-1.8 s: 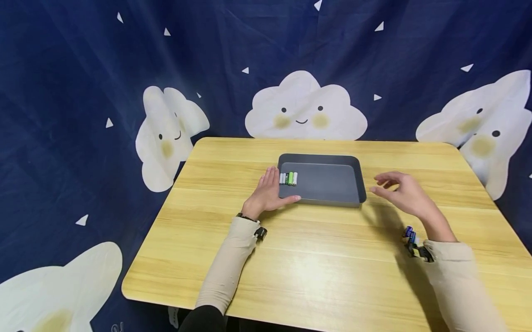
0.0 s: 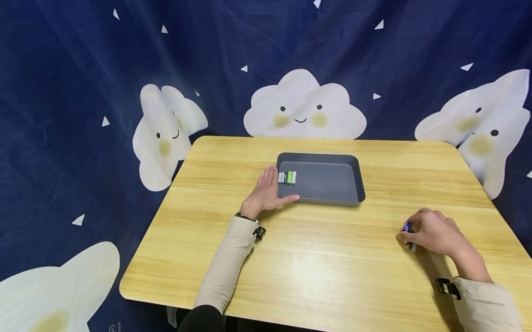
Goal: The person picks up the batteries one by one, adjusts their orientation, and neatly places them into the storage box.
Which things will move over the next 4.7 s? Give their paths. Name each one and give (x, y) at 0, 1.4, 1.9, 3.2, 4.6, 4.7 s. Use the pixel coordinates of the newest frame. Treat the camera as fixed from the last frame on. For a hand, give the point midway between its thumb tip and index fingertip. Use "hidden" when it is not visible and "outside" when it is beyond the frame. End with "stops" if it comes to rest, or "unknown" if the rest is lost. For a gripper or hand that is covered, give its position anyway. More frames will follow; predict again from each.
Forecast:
dark blue and gold battery: (406, 228) (365, 189) (349, 179) (307, 174) (298, 178) (298, 178)
right hand: (402, 235) (364, 190) (346, 182) (305, 176) (297, 179) (297, 178)

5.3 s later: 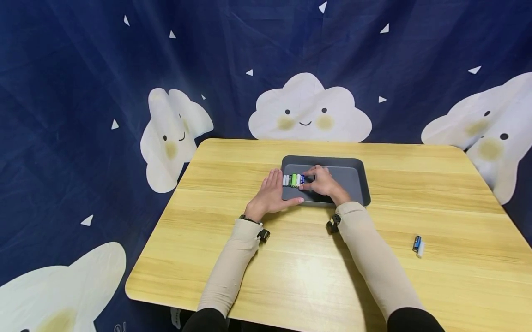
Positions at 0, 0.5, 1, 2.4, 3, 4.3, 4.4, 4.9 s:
light blue and black battery: (416, 243) (416, 243) (416, 243) (416, 243) (416, 242) (404, 213) (400, 211) (376, 196)
right hand: (300, 181) (304, 178) (326, 170) (411, 232) (413, 244) (403, 215) (400, 212) (375, 197)

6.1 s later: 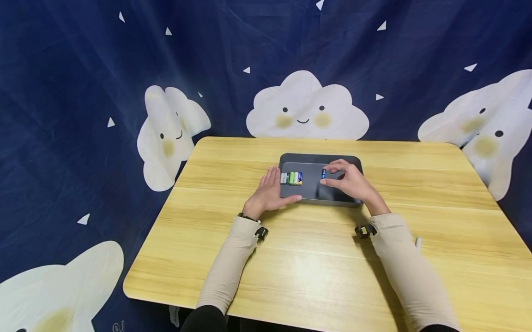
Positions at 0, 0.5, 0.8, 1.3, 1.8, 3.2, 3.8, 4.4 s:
light blue and black battery: (323, 174) (314, 176) (309, 178) (306, 180) stops
right hand: (322, 175) (312, 177) (308, 179) (305, 181) (303, 180) (318, 176) (361, 178) (407, 209)

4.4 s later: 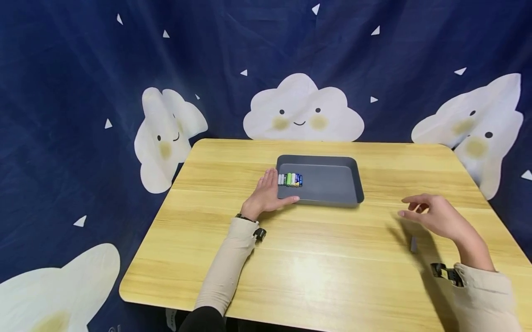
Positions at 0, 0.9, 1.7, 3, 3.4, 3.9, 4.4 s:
white battery: (414, 243) (413, 244) (408, 237) (354, 186) (335, 176) (316, 173) (309, 177)
right hand: (402, 209) (410, 246) (406, 241) (352, 188) (333, 178) (315, 175) (307, 178)

